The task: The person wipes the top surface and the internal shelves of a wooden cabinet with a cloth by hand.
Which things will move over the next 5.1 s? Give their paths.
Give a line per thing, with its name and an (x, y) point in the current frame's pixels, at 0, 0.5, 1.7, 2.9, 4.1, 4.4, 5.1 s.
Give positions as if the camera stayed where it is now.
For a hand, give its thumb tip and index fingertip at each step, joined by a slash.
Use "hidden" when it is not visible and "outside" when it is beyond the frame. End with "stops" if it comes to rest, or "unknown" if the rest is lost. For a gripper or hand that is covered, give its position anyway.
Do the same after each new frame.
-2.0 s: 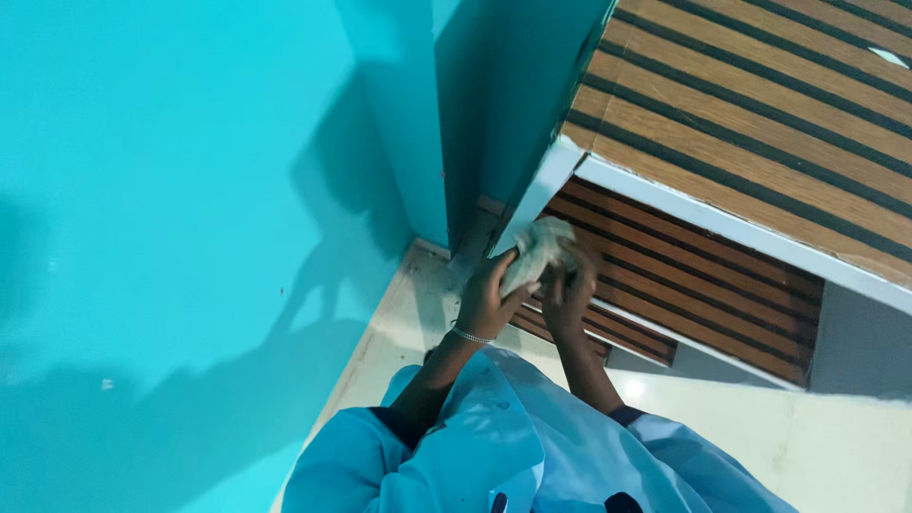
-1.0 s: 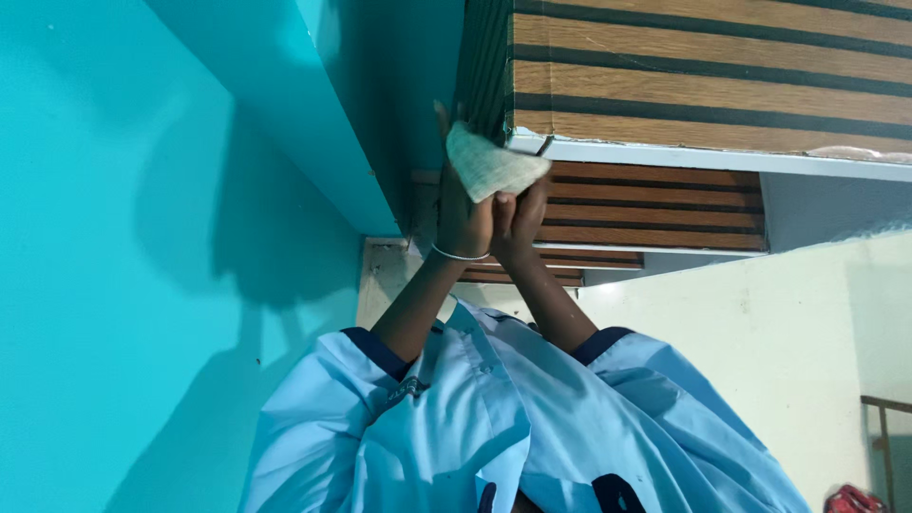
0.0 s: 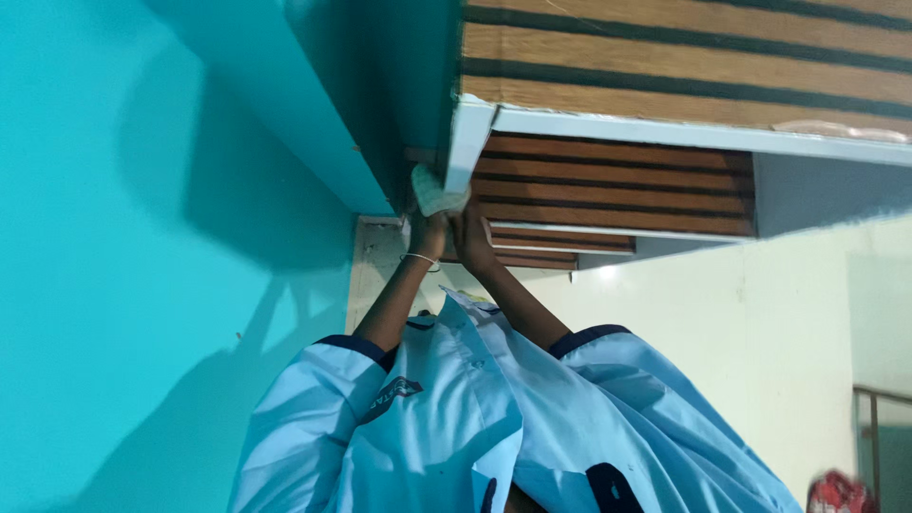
beige checked cleaning cloth: (437, 194) (462, 255) (835, 284) (821, 233) (902, 205) (848, 226) (796, 295)
left hand: (438, 196)/(422, 170) (462, 268)/(454, 265) (768, 260)/(772, 246) (781, 202)/(770, 190) (824, 184)/(805, 169) (800, 181)/(798, 170) (778, 295)/(778, 279)
right hand: (452, 210)/(465, 179) (499, 271)/(497, 245) (883, 301)/(898, 295) (894, 217)/(904, 207) outside outside (801, 296)/(803, 267)

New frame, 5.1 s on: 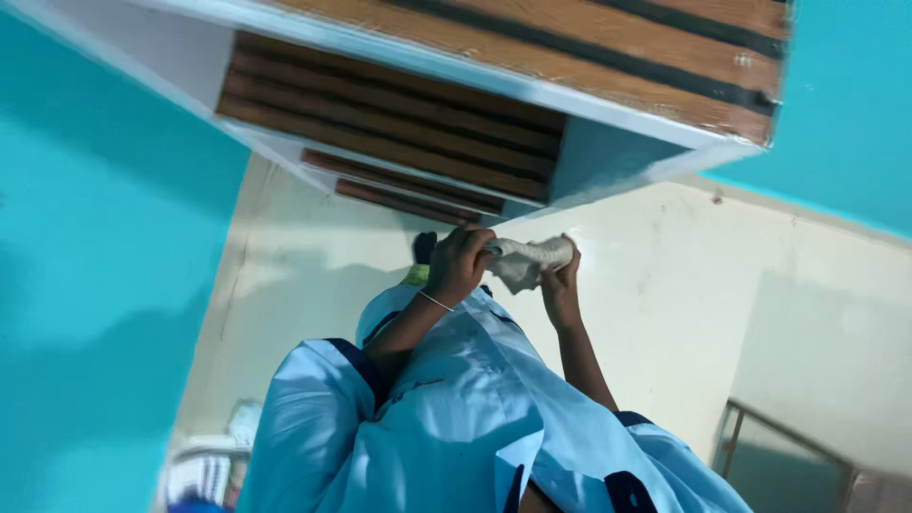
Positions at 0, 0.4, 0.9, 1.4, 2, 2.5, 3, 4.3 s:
beige checked cleaning cloth: (527, 261) (480, 271) (350, 305) (353, 310) (379, 240) (390, 183) (392, 148) (433, 114)
left hand: (491, 252)/(490, 235) (432, 277)/(426, 262) (295, 291)/(298, 289) (331, 308)/(310, 266) (357, 233)/(346, 215) (367, 181)/(358, 158) (392, 158)/(387, 139) (423, 125)/(422, 105)
right hand: (545, 266)/(566, 239) (503, 269)/(520, 234) (391, 304)/(417, 266) (377, 322)/(402, 272) (391, 244)/(410, 213) (412, 186)/(430, 168) (402, 160)/(411, 142) (438, 121)/(451, 97)

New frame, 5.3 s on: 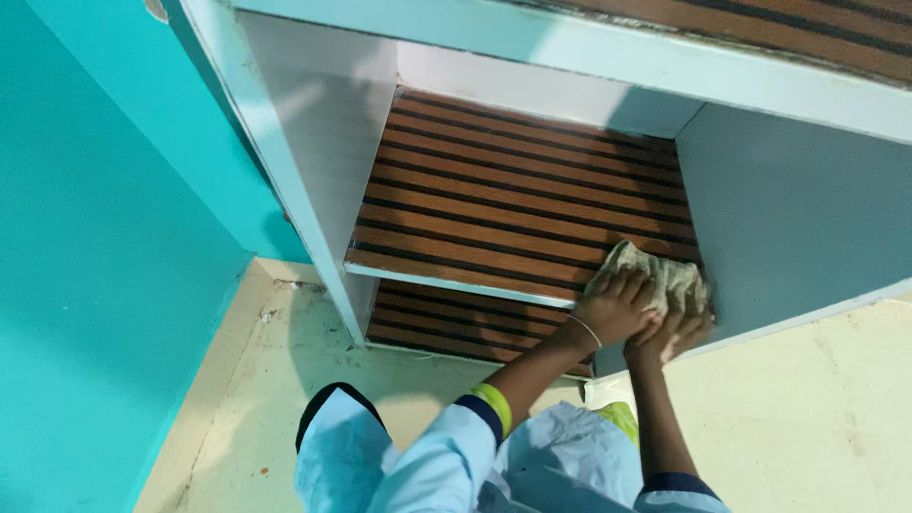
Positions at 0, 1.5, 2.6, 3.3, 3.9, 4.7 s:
beige checked cleaning cloth: (656, 285) (541, 257) (543, 220) (570, 275) (580, 208) (613, 202)
left hand: (651, 314)/(647, 277) (550, 290)/(536, 257) (536, 242)/(530, 210) (556, 312)/(567, 268) (571, 223)/(569, 192) (612, 214)/(600, 185)
right hand: (648, 310)/(673, 292) (547, 287)/(558, 250) (548, 232)/(558, 200) (585, 314)/(591, 271) (592, 229)/(601, 197) (615, 222)/(621, 191)

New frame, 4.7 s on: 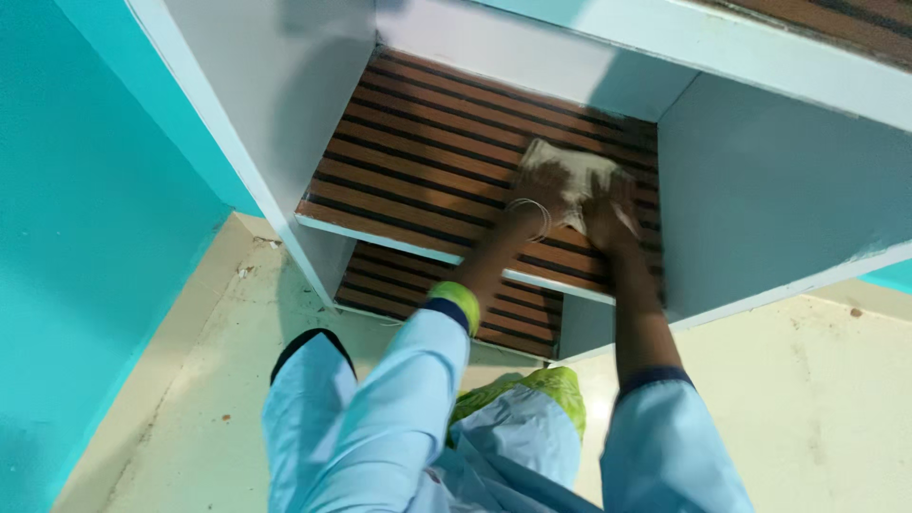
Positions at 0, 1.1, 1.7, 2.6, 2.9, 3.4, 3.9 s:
beige checked cleaning cloth: (577, 182) outside (256, 175) (249, 169) (210, 68) (345, 254) (680, 315)
left hand: (574, 194)/(566, 165) (156, 74)/outside (254, 204)/(244, 170) (249, 199)/(232, 155) (209, 130)/(183, 73) (345, 289)/(326, 247) (612, 331)/(611, 296)
right hand: (576, 203)/(586, 172) (168, 78)/outside (262, 184)/(277, 142) (244, 184)/(248, 141) (220, 111)/(233, 57) (348, 289)/(370, 234) (644, 343)/(745, 339)

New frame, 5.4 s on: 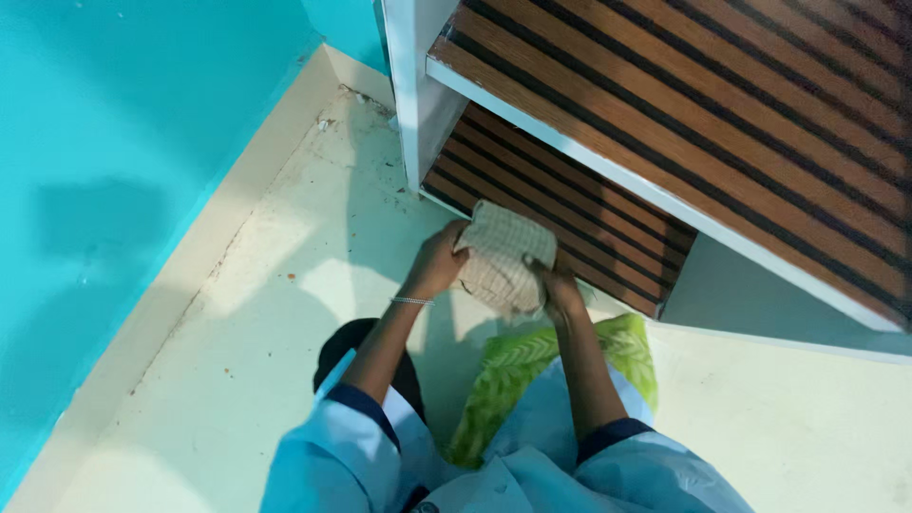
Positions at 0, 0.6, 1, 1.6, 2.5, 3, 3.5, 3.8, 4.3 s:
beige checked cleaning cloth: (506, 258) (492, 178) (564, 210) (505, 173) (472, 180) (638, 248) (502, 197) (535, 173) (586, 251)
left hand: (472, 248)/(469, 220) (466, 198)/(471, 178) (532, 227)/(547, 208) (479, 186)/(478, 178) (466, 199)/(449, 191) (623, 259)/(623, 249) (493, 226)/(480, 208) (529, 200)/(522, 180) (567, 265)/(568, 252)
right hand: (531, 261)/(545, 232) (477, 204)/(478, 178) (548, 233)/(554, 208) (499, 197)/(501, 171) (477, 213)/(481, 183) (627, 264)/(636, 238) (495, 224)/(500, 195) (534, 191)/(534, 162) (567, 265)/(579, 244)

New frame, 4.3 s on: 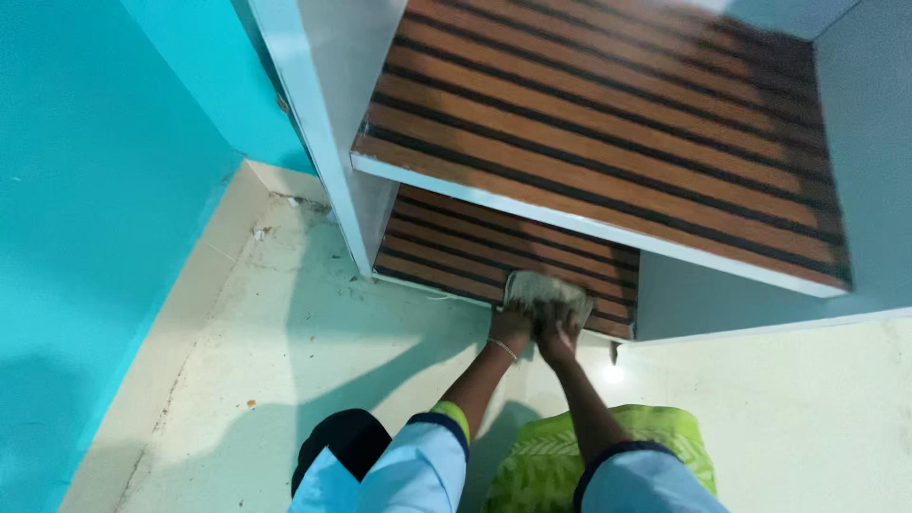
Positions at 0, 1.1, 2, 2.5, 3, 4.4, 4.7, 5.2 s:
beige checked cleaning cloth: (547, 298) (641, 422) (545, 109) (664, 196) (495, 118) (640, 152) (787, 234) (437, 131)
left hand: (533, 316)/(531, 303) (618, 416)/(659, 377) (528, 129)/(530, 84) (653, 217)/(657, 172) (492, 144)/(471, 100) (619, 159)/(615, 127) (755, 251)/(766, 212) (428, 155)/(408, 111)
right hand: (533, 316)/(538, 293) (624, 389)/(639, 343) (552, 129)/(547, 88) (678, 218)/(679, 178) (506, 143)/(497, 95) (658, 173)/(657, 134) (789, 259)/(797, 217) (449, 153)/(433, 107)

